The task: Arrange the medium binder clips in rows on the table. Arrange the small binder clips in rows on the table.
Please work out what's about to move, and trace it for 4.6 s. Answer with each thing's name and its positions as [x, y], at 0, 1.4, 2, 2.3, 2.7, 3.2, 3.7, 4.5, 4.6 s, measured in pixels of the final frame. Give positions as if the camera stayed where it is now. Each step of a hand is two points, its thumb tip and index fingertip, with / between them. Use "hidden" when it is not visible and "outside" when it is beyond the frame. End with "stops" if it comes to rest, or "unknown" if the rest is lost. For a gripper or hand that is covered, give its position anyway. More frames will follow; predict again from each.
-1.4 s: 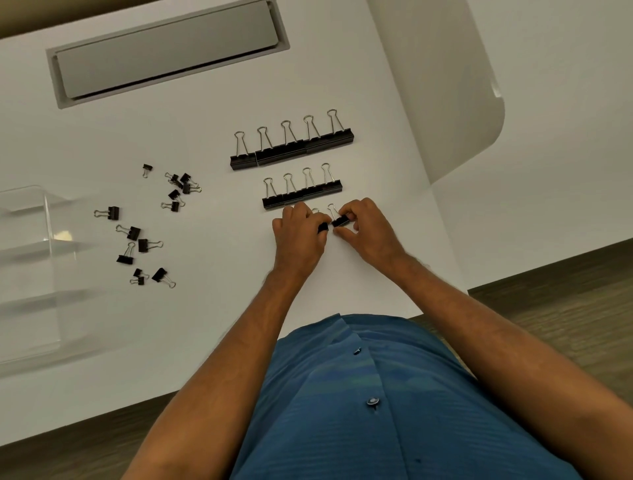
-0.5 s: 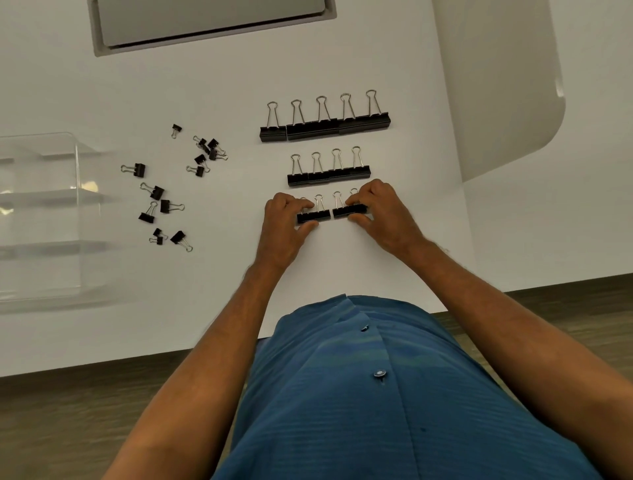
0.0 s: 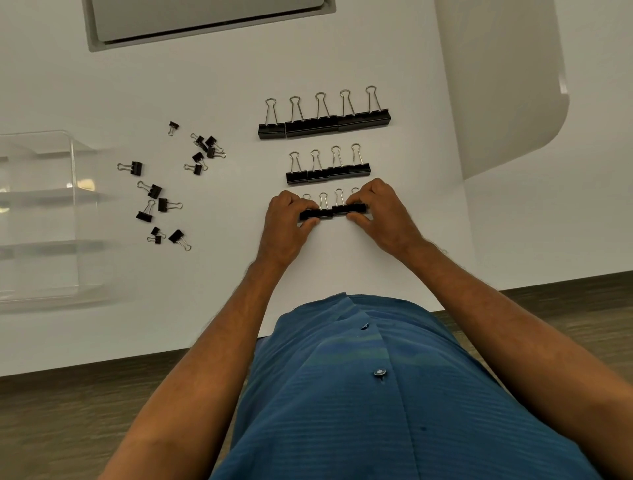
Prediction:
small black binder clip: [144, 215] [144, 215] [144, 215] [144, 215] [144, 215] [142, 214] [167, 222] [309, 244] [309, 245]
small black binder clip: [154, 191] [154, 191] [154, 191] [154, 191] [154, 191] [155, 186] [229, 211] [329, 245] [328, 244]
left hand: [316, 220]/[313, 206] [294, 224]/[292, 211] [179, 221]/[182, 210] [135, 212]/[131, 198] [148, 221]/[137, 204] [143, 218]/[136, 207] [174, 227]/[168, 219] [310, 249]/[302, 240] [312, 251]/[304, 241]
right hand: [351, 216]/[350, 202] [342, 211]/[347, 191] [241, 216]/[236, 202] [190, 214]/[183, 196] [144, 203]/[145, 182] [143, 196]/[144, 184] [219, 218]/[225, 207] [319, 250]/[330, 242] [318, 253]/[327, 240]

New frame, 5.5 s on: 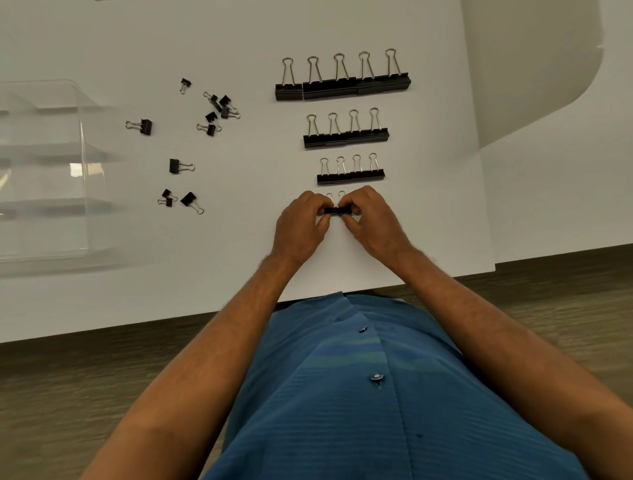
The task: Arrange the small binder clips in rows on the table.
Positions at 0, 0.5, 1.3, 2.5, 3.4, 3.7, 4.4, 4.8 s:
small black binder clip: [189, 200] [189, 200] hidden [195, 195] [204, 183] [204, 184] [337, 212] [378, 213]
small black binder clip: [145, 127] [145, 127] [145, 127] [145, 127] [149, 127] [153, 138] [284, 207] [318, 213]
left hand: [328, 217]/[329, 206] [328, 217]/[329, 205] [200, 191]/[203, 182] [167, 164]/[166, 163] [153, 130]/[140, 122] [156, 134]/[147, 130] [291, 211]/[288, 202] [319, 217]/[324, 205]
right hand: [342, 216]/[343, 205] [343, 219]/[345, 202] [258, 199]/[252, 185] [195, 200]/[196, 191] [199, 189]/[199, 184] [200, 188]/[202, 183] [336, 213]/[341, 208] [381, 210]/[386, 207]

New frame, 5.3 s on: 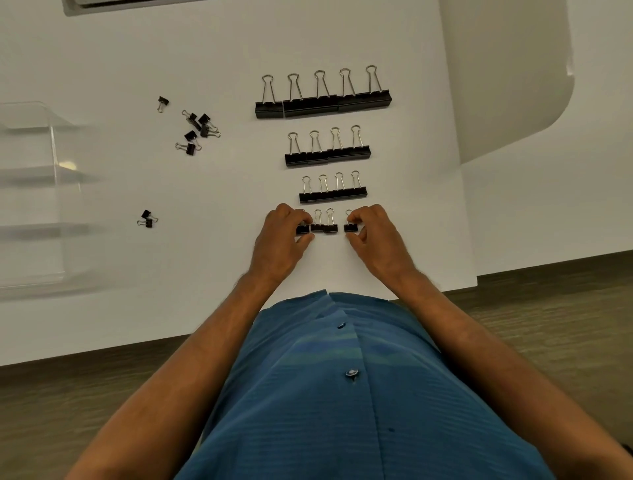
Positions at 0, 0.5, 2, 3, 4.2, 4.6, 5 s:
small black binder clip: hidden hidden [281, 234] [301, 232] [314, 233] stops
small black binder clip: [351, 228] [345, 228] [346, 228] [352, 227] hidden [366, 228] [366, 228]
left hand: [311, 235]/[308, 220] [315, 234]/[310, 222] [285, 242]/[283, 222] [307, 238]/[305, 226] [278, 226]/[274, 217] [197, 210]/[196, 200] [159, 179]/[156, 168]
right hand: [351, 236]/[351, 220] [340, 237]/[340, 220] [344, 241]/[343, 217] [347, 236]/[347, 222] [335, 227]/[334, 209] [254, 208]/[247, 190] [200, 168]/[200, 137]

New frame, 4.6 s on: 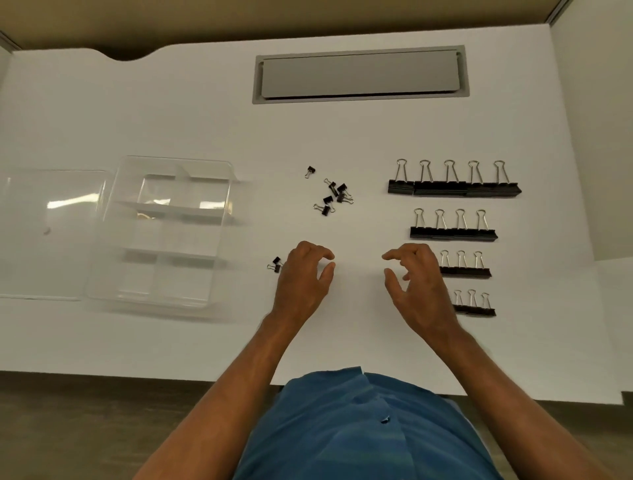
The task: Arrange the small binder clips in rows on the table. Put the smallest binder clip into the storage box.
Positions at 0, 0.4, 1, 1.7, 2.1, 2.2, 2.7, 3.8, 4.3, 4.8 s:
tiny black binder clip: [311, 171] [311, 171] [311, 171] [311, 171] [311, 171] [311, 171] [311, 171] [311, 171] [311, 171] [316, 189]
tiny black binder clip: [276, 260] [276, 260] [276, 260] [276, 260] [276, 260] [276, 260] [276, 260] [287, 251] [317, 201] [323, 194]
tiny black binder clip: [277, 268] [277, 268] [277, 268] [277, 268] [277, 268] [277, 268] [277, 268] [282, 255] [309, 196] [313, 193]
mini black binder clip: [342, 188] [342, 188] [342, 188] [342, 188] [326, 216] [334, 221] [350, 252] [349, 258] stops
mini black binder clip: [341, 197] [341, 197] [348, 209] [349, 217] [343, 222] [341, 224] [358, 254] [358, 263] stops
mini black binder clip: [327, 200] [327, 200] [327, 200] [327, 200] [315, 216] [317, 219] [339, 251] hidden [336, 260] [336, 260]
mini black binder clip: [325, 211] [325, 211] [325, 211] [314, 214] [310, 224] [314, 228] [333, 248] hidden [327, 278] [327, 278]
left hand: [331, 265]/[331, 257] [303, 234]/[301, 224] [327, 213]/[321, 194] [313, 216]/[317, 209] [309, 225]/[315, 208] [313, 226]/[318, 212] [329, 251]/[334, 245] [284, 256]/[283, 247] [313, 199]/[305, 171] [312, 196]/[314, 186]
right hand: [389, 273]/[386, 256] [340, 230]/[345, 204] [351, 223]/[348, 196] [346, 223]/[344, 204] [329, 231]/[330, 210] [330, 230]/[329, 218] [347, 259]/[344, 249] [291, 258]/[290, 247] [311, 205]/[333, 180] [319, 198]/[321, 185]

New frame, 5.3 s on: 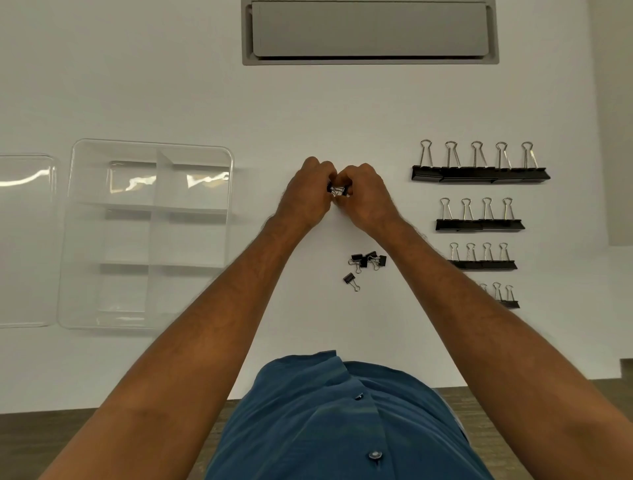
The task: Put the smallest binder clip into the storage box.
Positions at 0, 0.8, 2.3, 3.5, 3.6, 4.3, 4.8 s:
left hand: [323, 194]/[330, 183] [326, 199]/[329, 203] [334, 228]/[330, 225] [172, 187]/[174, 172] [174, 203]/[164, 184] [174, 234]/[154, 200] [323, 283]/[325, 256]
right hand: [337, 195]/[339, 186] [345, 201]/[345, 199] [378, 221]/[370, 215] [206, 175]/[200, 172] [206, 178]/[198, 175] [291, 227]/[281, 221] [382, 289]/[389, 255]

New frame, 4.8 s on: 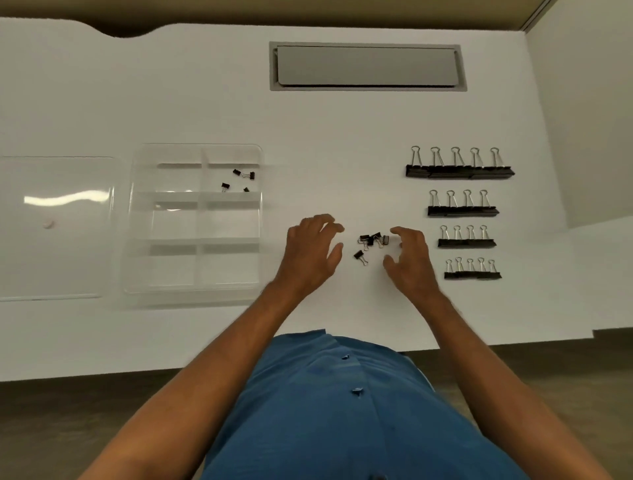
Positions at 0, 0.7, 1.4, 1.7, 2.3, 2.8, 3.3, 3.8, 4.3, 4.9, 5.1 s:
mini black binder clip: [376, 237] [374, 240] [380, 232] [383, 236] [377, 238] [377, 239] [380, 238] [383, 237] [381, 231] [293, 191] [259, 176]
mini black binder clip: [364, 239] [364, 244] [375, 238] [365, 242] hidden hidden hidden hidden hidden [224, 188] [178, 175]
mini black binder clip: [359, 255] [358, 242] [359, 242] hidden hidden hidden hidden hidden hidden [221, 192] [177, 180]
left hand: [340, 249]/[341, 228] [365, 249]/[361, 240] [355, 244]/[358, 235] [375, 249]/[363, 238] [354, 252]/[358, 246] [360, 249]/[360, 244] [350, 259]/[355, 248] [341, 252]/[347, 249] [333, 246]/[338, 239] [235, 190]/[237, 182] [183, 179]/[186, 168]
right hand: [387, 261]/[391, 232] [376, 248]/[375, 242] [389, 233]/[375, 230] [376, 238]/[373, 230] [381, 246]/[377, 240] [377, 246]/[375, 240] [380, 244]/[376, 245] [381, 241]/[376, 242] [381, 227]/[378, 222] [286, 192]/[281, 190] [254, 182]/[244, 182]

